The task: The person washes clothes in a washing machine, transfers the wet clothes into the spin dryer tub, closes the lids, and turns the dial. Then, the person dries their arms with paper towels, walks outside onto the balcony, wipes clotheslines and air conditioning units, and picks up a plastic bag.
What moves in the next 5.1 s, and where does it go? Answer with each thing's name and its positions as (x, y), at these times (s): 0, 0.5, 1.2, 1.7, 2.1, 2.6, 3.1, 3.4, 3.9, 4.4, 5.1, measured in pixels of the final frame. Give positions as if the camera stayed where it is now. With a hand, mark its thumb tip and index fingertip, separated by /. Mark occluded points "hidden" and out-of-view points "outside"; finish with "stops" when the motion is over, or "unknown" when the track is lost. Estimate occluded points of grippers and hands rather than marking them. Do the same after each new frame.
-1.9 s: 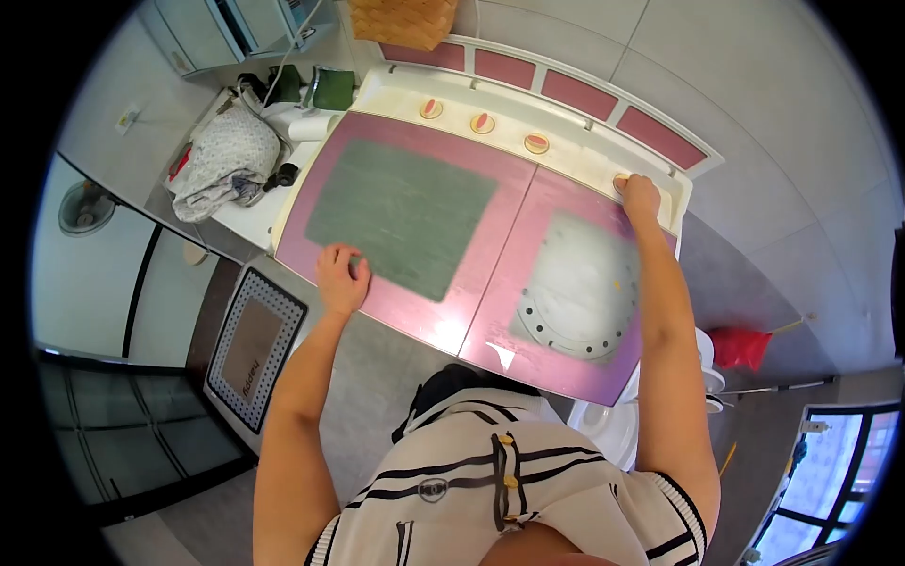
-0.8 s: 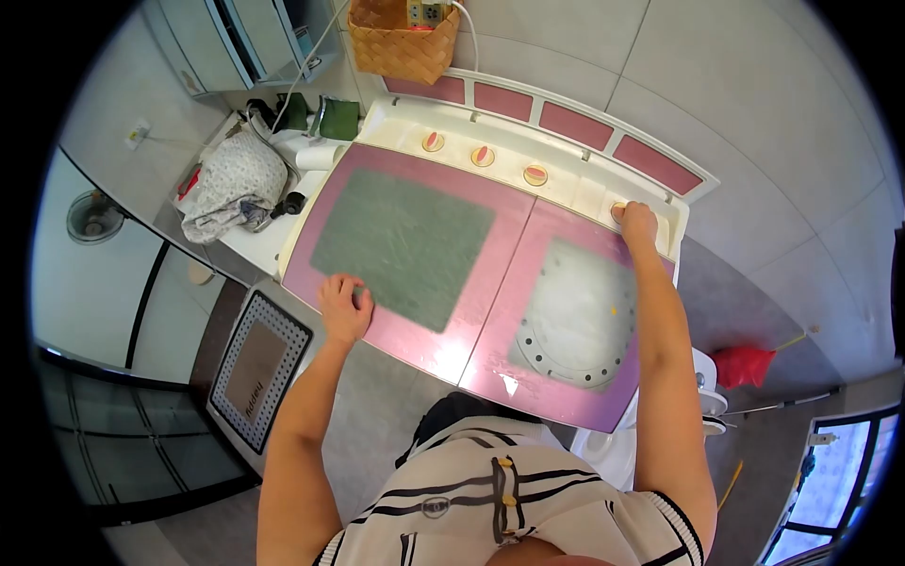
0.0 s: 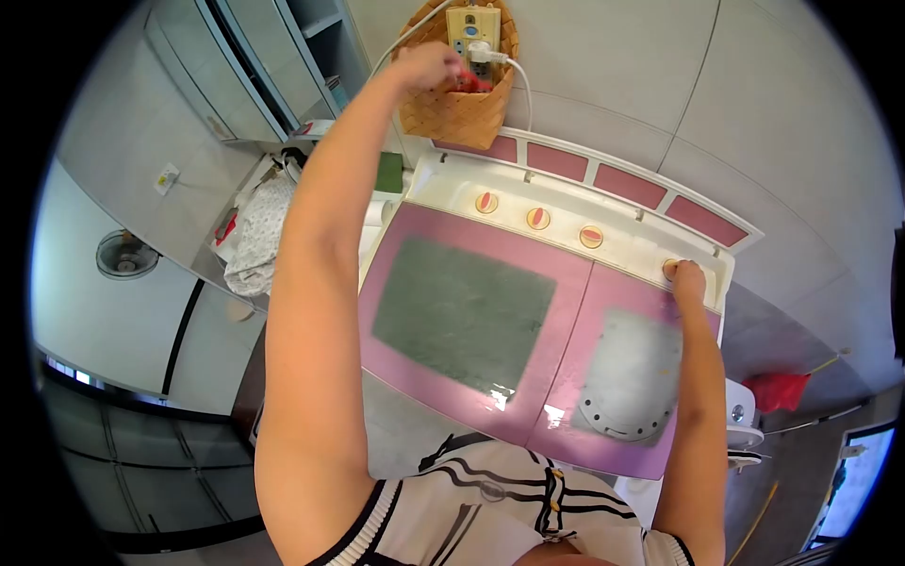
red-handled scissors: (468, 81) (452, 44) (451, 82) stops
cream and pink spin timer dial: (672, 269) (671, 268) (671, 270) (672, 270) (672, 273) (671, 275) (667, 294) (667, 294) hidden hidden hidden
small pink lid with window: (622, 371) (622, 371) (622, 371) (622, 371) (622, 371) (622, 371) (632, 365) (700, 331) (736, 236) stops
white perforated inner lid: (629, 382) (629, 382) (629, 382) (629, 382) (629, 382) (629, 382) (629, 382) (629, 382) (629, 382) (629, 377) (664, 301)
left hand: (455, 68)/(457, 69) (426, 13)/(434, 16) (442, 178)/(435, 141) (367, 335)/(335, 344) (368, 331)/(345, 345) stops
right hand: (675, 267)/(679, 273) (672, 266)/(679, 273) (670, 265)/(678, 271) (696, 264)/(699, 270) (673, 269)/(686, 276) (669, 274)/(679, 259) (623, 476)/(638, 466) (758, 410)/(767, 407) (664, 380)/(681, 348) (596, 455)/(615, 431) (690, 319)/(701, 296)

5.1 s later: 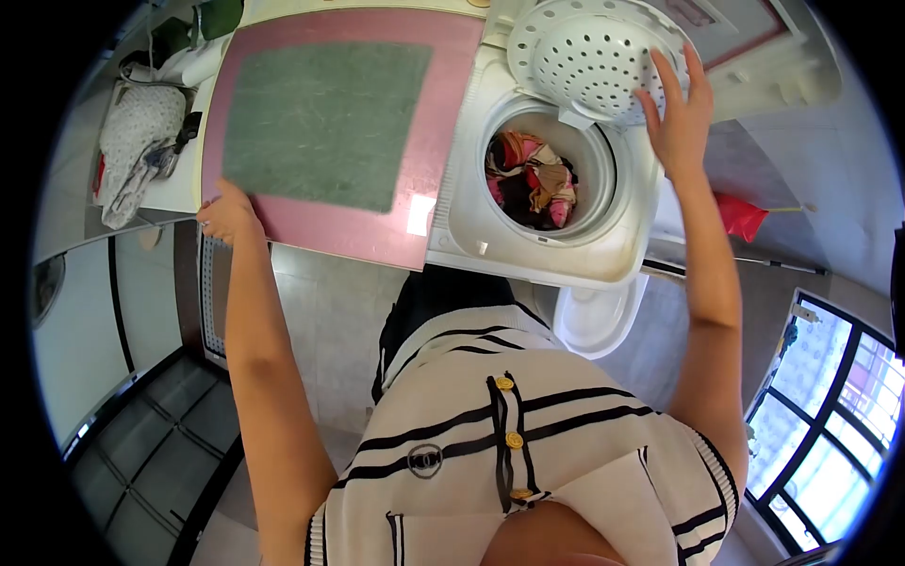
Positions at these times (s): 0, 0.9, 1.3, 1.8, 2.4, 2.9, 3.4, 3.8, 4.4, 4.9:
pink multicolored striped cloth: (532, 180) (530, 180) (625, 137) (801, 118) (539, 160) (537, 196) (569, 165) (573, 159) (554, 201) (537, 177)
left hand: (221, 179)/(206, 210) (469, 150)/(491, 124) (563, 177)/(554, 138) (718, 26)/(714, 49) (548, 233)/(553, 206) (500, 236)/(518, 202) (536, 183)/(545, 119) (569, 157)/(570, 141) (534, 236)/(537, 241) (541, 249)/(544, 252)
right hand: (639, 86)/(657, 54) (562, 188)/(564, 181) (709, 109)/(740, 136) unknown

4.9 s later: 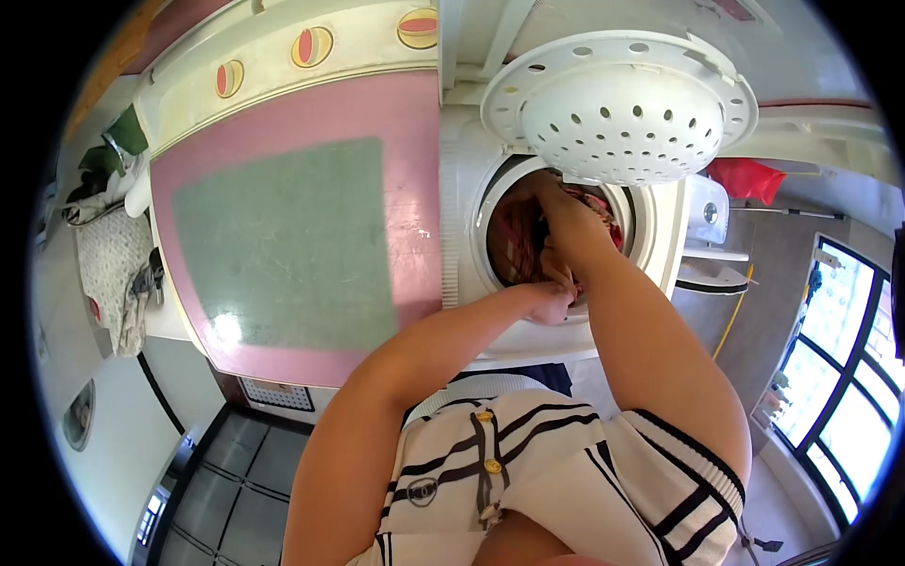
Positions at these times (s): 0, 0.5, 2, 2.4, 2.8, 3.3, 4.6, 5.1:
white perforated inner lid: (619, 109) (619, 109) (619, 109) (619, 109) (619, 109) (619, 109) (619, 109) (623, 150)
pink multicolored striped cloth: (544, 233) (563, 258) (532, 211) (542, 194) (555, 206) (519, 212) (523, 232) (514, 349)
left hand: (560, 314)/(563, 310) (559, 336)/(565, 329) (312, 361)/(305, 352) (312, 358)/(307, 351) (312, 359)/(308, 352) (313, 354)/(311, 347) (315, 361)/(309, 357) (315, 371)/(309, 370)
right hand: (543, 204)/(547, 211) (589, 273)/(576, 243) (498, 247)/(483, 235) (518, 247)/(508, 236) (541, 255)/(529, 242) (522, 242)/(527, 173) (496, 217)/(505, 175) (715, 136)/(742, 95)

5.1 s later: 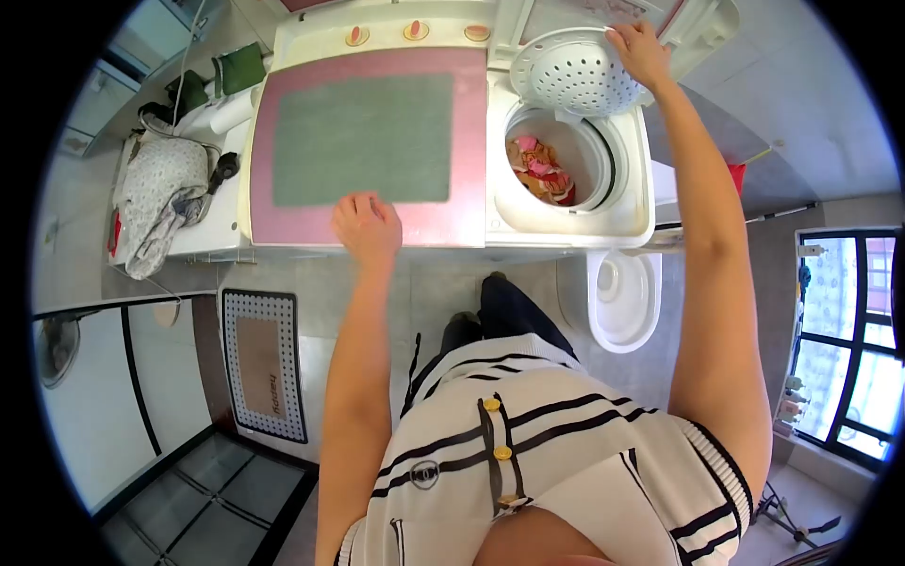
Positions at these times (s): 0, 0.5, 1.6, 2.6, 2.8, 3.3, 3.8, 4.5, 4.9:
small pink lid with window: (608, 17) (608, 17) (566, 147) stops
white perforated inner lid: (583, 72) (564, 154) stops
left hand: (376, 202)/(373, 195) (284, 221)/(272, 251) (282, 212)/(273, 248) stops
right hand: (608, 34)/(617, 21) (570, 222)/(576, 202) (586, 247)/(573, 216) (567, 48)/(580, 46) stops

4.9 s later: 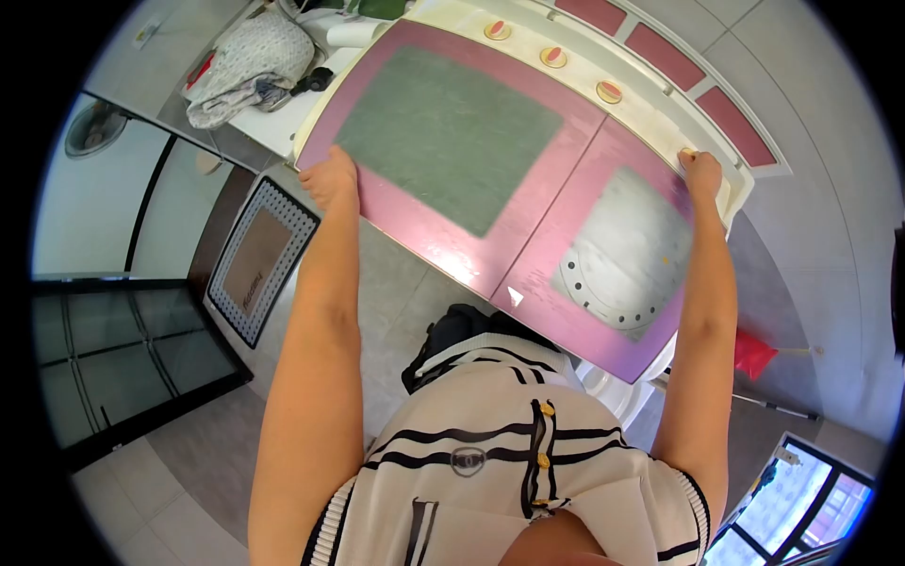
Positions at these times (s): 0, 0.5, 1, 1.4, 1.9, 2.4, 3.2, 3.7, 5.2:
white paper roll: (351, 34) (351, 34) (351, 34) (351, 34) (351, 34) (351, 34) (351, 34) (351, 34) (280, 102)
left hand: (332, 149)/(304, 181) (331, 147)/(304, 180) (330, 148)/(303, 180) (332, 145)/(305, 181) (332, 146)/(304, 179) (330, 150)/(303, 179) (328, 164)/(321, 172) (298, 422)/(294, 421) (215, 95)/(241, 84)
right hand: (681, 152)/(693, 162) (711, 152)/(713, 144) (689, 158)/(692, 155) (688, 153)/(696, 157) (712, 151)/(723, 145) (721, 196)/(739, 182) (486, 401)/(499, 345) (396, 389)/(407, 362) (240, 82)/(255, 68)

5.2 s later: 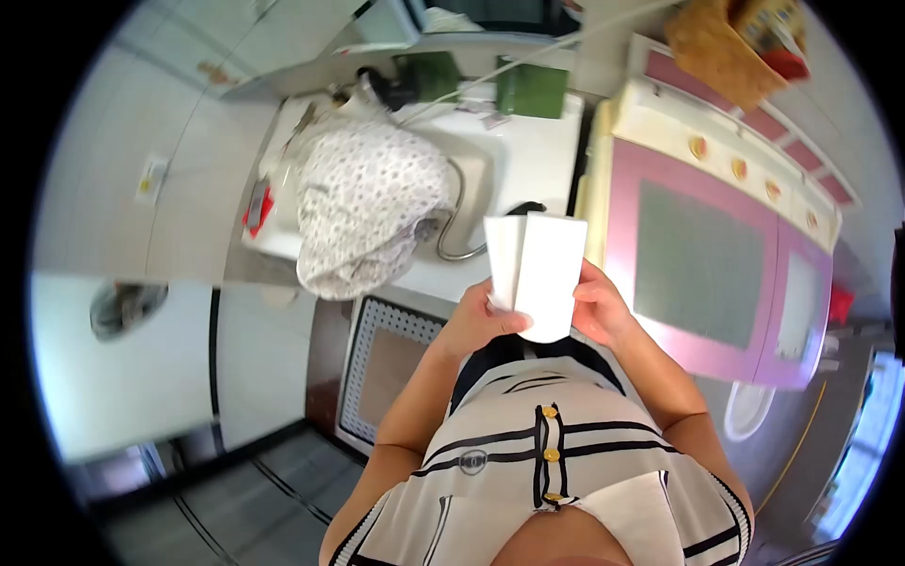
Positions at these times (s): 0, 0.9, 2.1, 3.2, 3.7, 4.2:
white paper roll: (550, 276) (539, 237) hidden (537, 171) stops
white paper towel sheet: (502, 258) (482, 207) (572, 296) (731, 514) (792, 497) (832, 430)
left hand: (523, 313)/(530, 278) (498, 199)/(504, 161) (597, 305)/(638, 277) (742, 552)/(756, 542) (775, 486)/(796, 490) (813, 433)/(816, 433)
right hand: (573, 291)/(544, 251) (591, 234)/(553, 207) (555, 122)/(546, 129) (725, 505)/(724, 482) (790, 503)/(796, 491) (822, 441)/(829, 426)

